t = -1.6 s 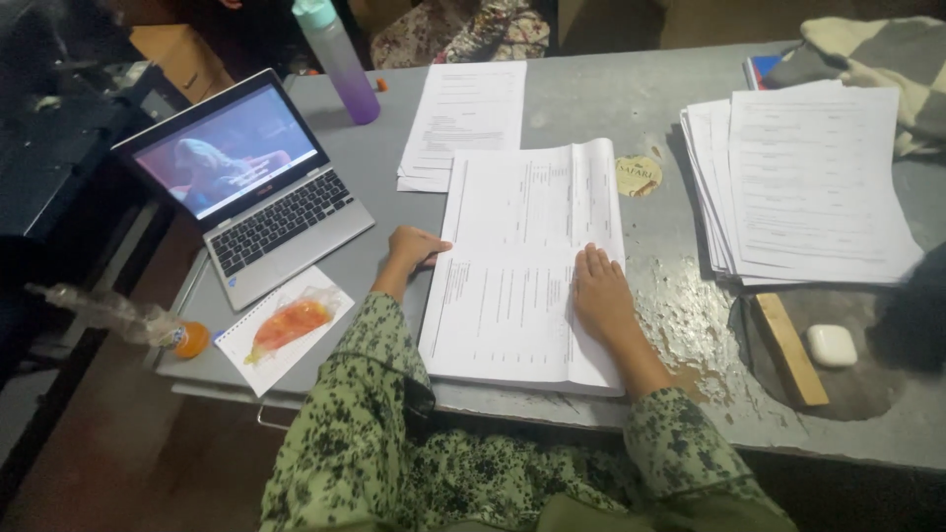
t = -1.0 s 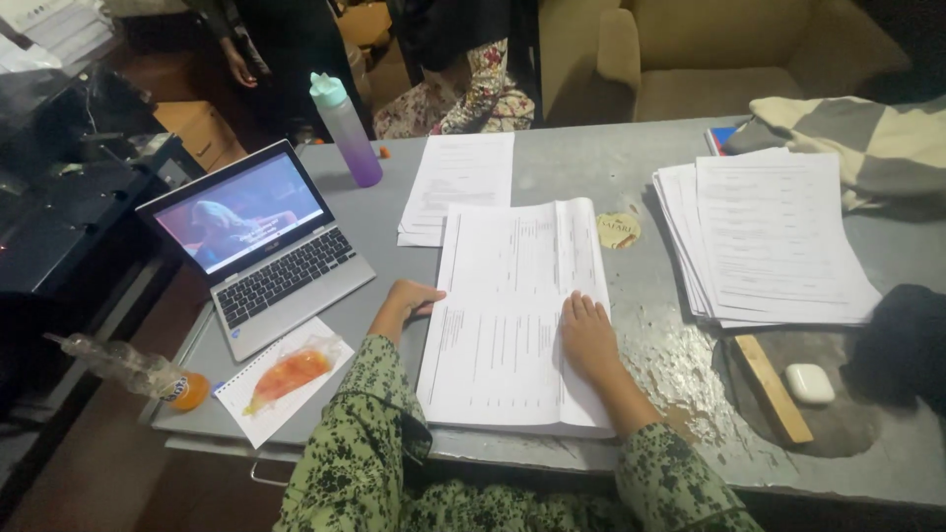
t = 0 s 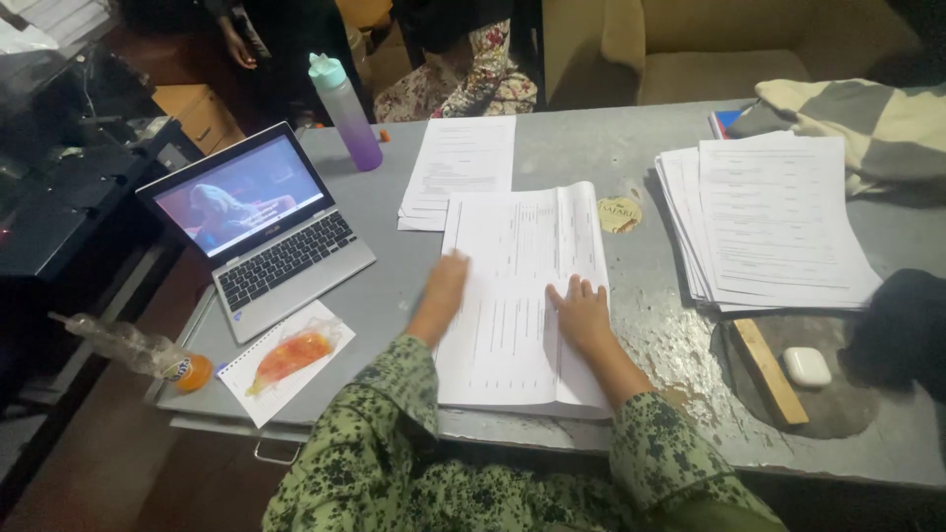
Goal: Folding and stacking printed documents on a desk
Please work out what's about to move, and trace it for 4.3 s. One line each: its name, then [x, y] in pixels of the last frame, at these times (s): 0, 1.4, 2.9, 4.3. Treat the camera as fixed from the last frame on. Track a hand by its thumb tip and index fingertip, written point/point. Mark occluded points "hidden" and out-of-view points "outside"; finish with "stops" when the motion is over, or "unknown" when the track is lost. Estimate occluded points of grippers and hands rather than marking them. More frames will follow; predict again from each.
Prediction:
large printed paper sheets: [522, 299] [511, 292] [498, 346] [498, 347]
left hand: [461, 275]/[456, 269] [558, 312]/[562, 290] [546, 377]/[545, 343] [546, 375]/[546, 343]
right hand: [565, 307]/[549, 288] [573, 323]/[593, 302] [595, 325]/[588, 299] [559, 301]/[549, 278]

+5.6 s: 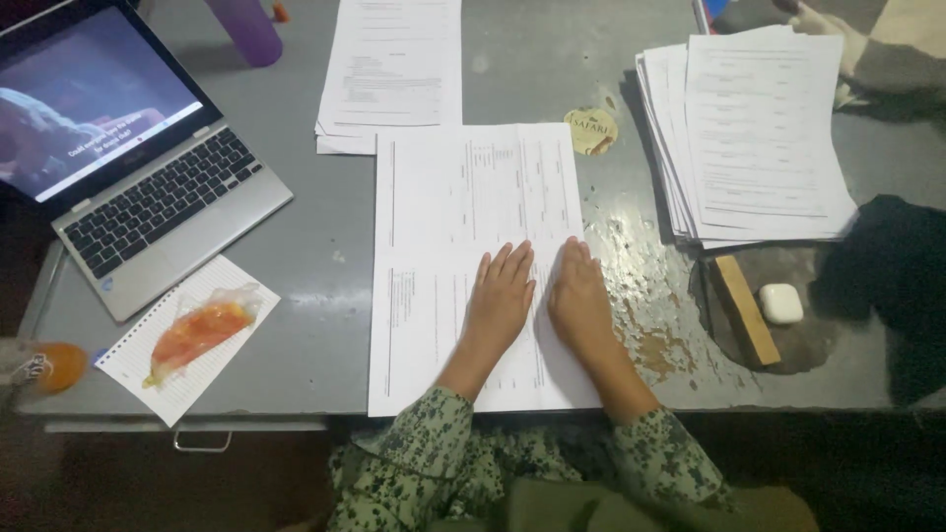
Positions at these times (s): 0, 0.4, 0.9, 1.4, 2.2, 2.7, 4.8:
large printed paper sheets: [479, 266] [479, 266] [479, 262] [482, 259] [485, 307] [558, 365] [539, 443]
left hand: [534, 282]/[532, 252] [531, 282]/[530, 252] [532, 281]/[529, 250] [539, 280]/[533, 245] [538, 322]/[540, 303] [517, 291]/[538, 273] [540, 415]/[539, 412]
right hand: [559, 282]/[564, 244] [587, 323]/[586, 281] [609, 409]/[597, 362] [610, 461]/[600, 419] [622, 378]/[623, 361] [710, 392]/[688, 363] [745, 396]/[760, 342]

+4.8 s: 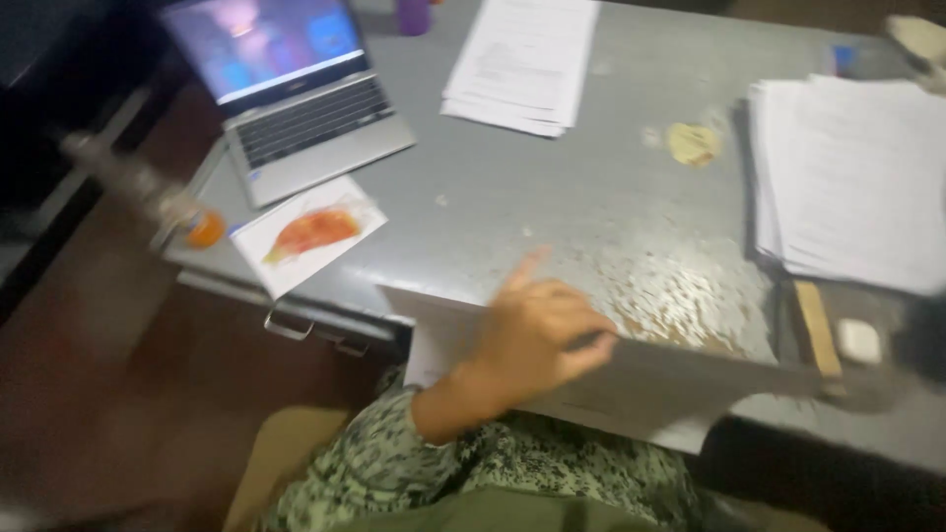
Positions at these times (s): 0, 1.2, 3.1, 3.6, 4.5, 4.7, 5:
large printed paper sheets: [606, 377] [587, 395] [666, 144] [578, 246] [595, 253] stops
left hand: [620, 340]/[619, 339] [541, 348]/[536, 356] [476, 247]/[496, 213] [501, 310]/[507, 287] [513, 316]/[510, 313] stops
right hand: [811, 383]/[839, 333] [660, 383]/[630, 372] [803, 373]/[779, 338] [516, 321]/[493, 302] [527, 325]/[522, 313] [524, 324]/[514, 314] [517, 327]/[506, 313]

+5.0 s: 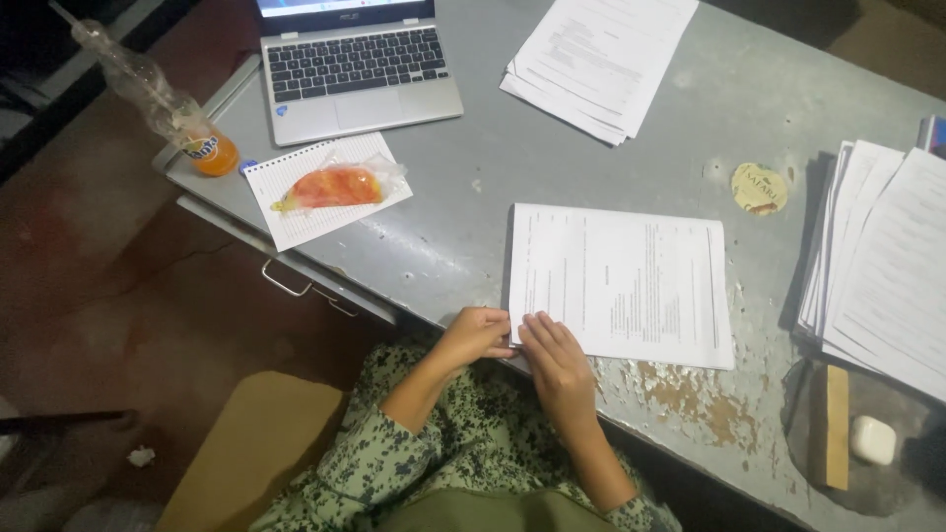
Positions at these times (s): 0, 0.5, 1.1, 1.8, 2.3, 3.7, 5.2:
left hand: [515, 324]/[512, 315] [510, 315]/[511, 314] [514, 319]/[515, 318] [553, 260]/[546, 217] [551, 267]/[547, 225] [551, 272]/[553, 230] [553, 290]/[551, 245]
right hand: [523, 344]/[516, 328] [517, 346]/[516, 330] [521, 355]/[517, 337] [511, 361]/[508, 354] [511, 362]/[506, 350] [558, 265]/[563, 230] [545, 264]/[543, 228]

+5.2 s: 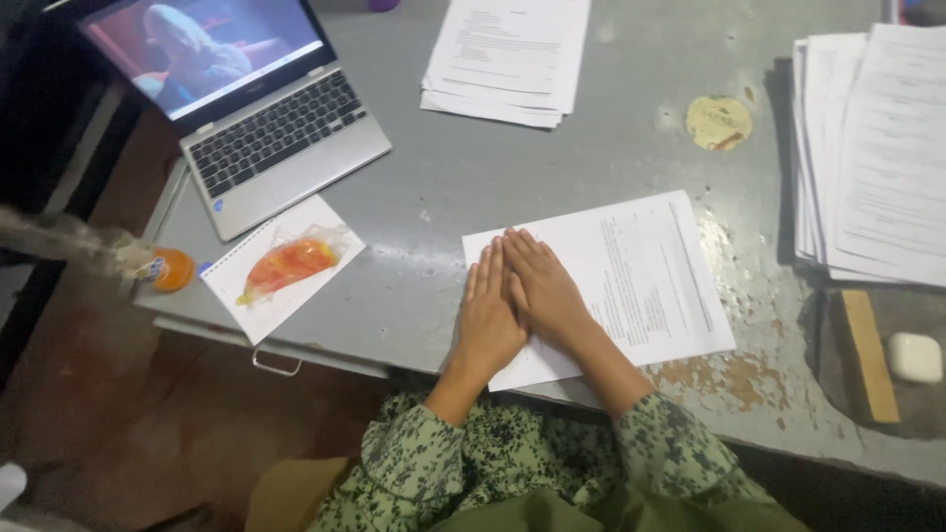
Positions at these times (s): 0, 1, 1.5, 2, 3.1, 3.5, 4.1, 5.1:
large printed paper sheets: [596, 290] [581, 292] [538, 316] [523, 307] [510, 303] [523, 313] [527, 335] [528, 336]
wooden block: [869, 356] [869, 356] [869, 356] [850, 324] [614, 306] [693, 398] [595, 297] [545, 211]
left hand: [527, 304]/[512, 258] [541, 310]/[520, 262] [571, 259]/[528, 218] [558, 257]/[531, 210] [565, 263]/[534, 211] [573, 281]/[540, 225] [588, 309]/[545, 242] [584, 309]/[544, 240]
right hand: [511, 279]/[500, 242] [619, 242]/[611, 212] [595, 312]/[628, 278] [835, 328]/[863, 321] [606, 307]/[598, 280] [706, 421]/[677, 375] [596, 305]/[574, 278] [550, 215]/[531, 199]

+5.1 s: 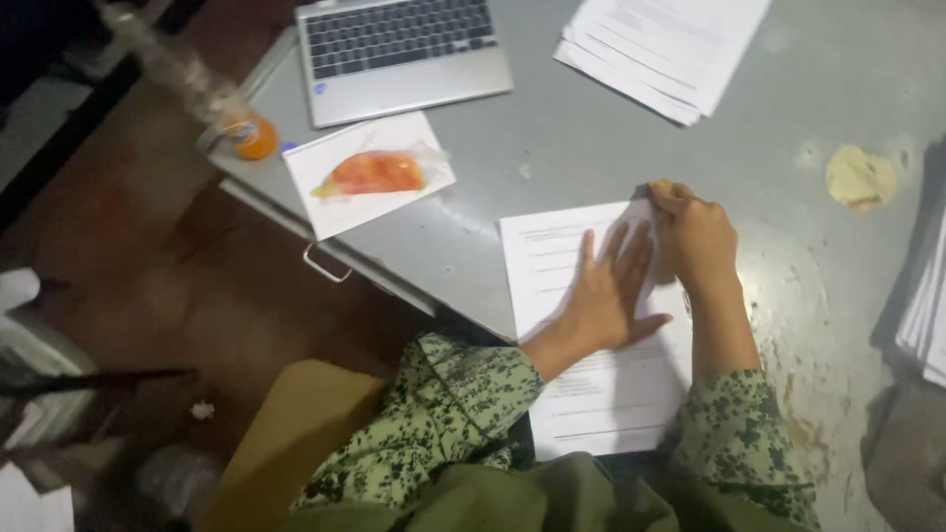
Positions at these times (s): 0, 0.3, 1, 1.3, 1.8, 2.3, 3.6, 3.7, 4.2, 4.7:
large printed paper sheets: [599, 328] [601, 329] [614, 325] [613, 358] [637, 277] [653, 252] [651, 245] [651, 251] [633, 292] [643, 367]
wooden block: [665, 210] [677, 260] [779, 436] [710, 308] [709, 331] [692, 348] [738, 353] [761, 318] [826, 302] [830, 314]
left hand: [668, 321]/[652, 239] [672, 323]/[649, 241] [687, 320]/[670, 241] [683, 387]/[689, 348] [686, 349]/[681, 317] [661, 349]/[669, 301] [688, 354]/[675, 295] [687, 353]/[674, 295] [672, 408]/[651, 320] [550, 377]/[566, 382]
right hand: [660, 216]/[645, 193] [671, 272]/[653, 239] [758, 473]/[794, 402] [713, 335]/[711, 289] [703, 358]/[713, 332] [674, 362]/[697, 326] [738, 367]/[741, 340] [758, 327]/[751, 304] [791, 279]/[817, 239] [787, 377]/[796, 333]

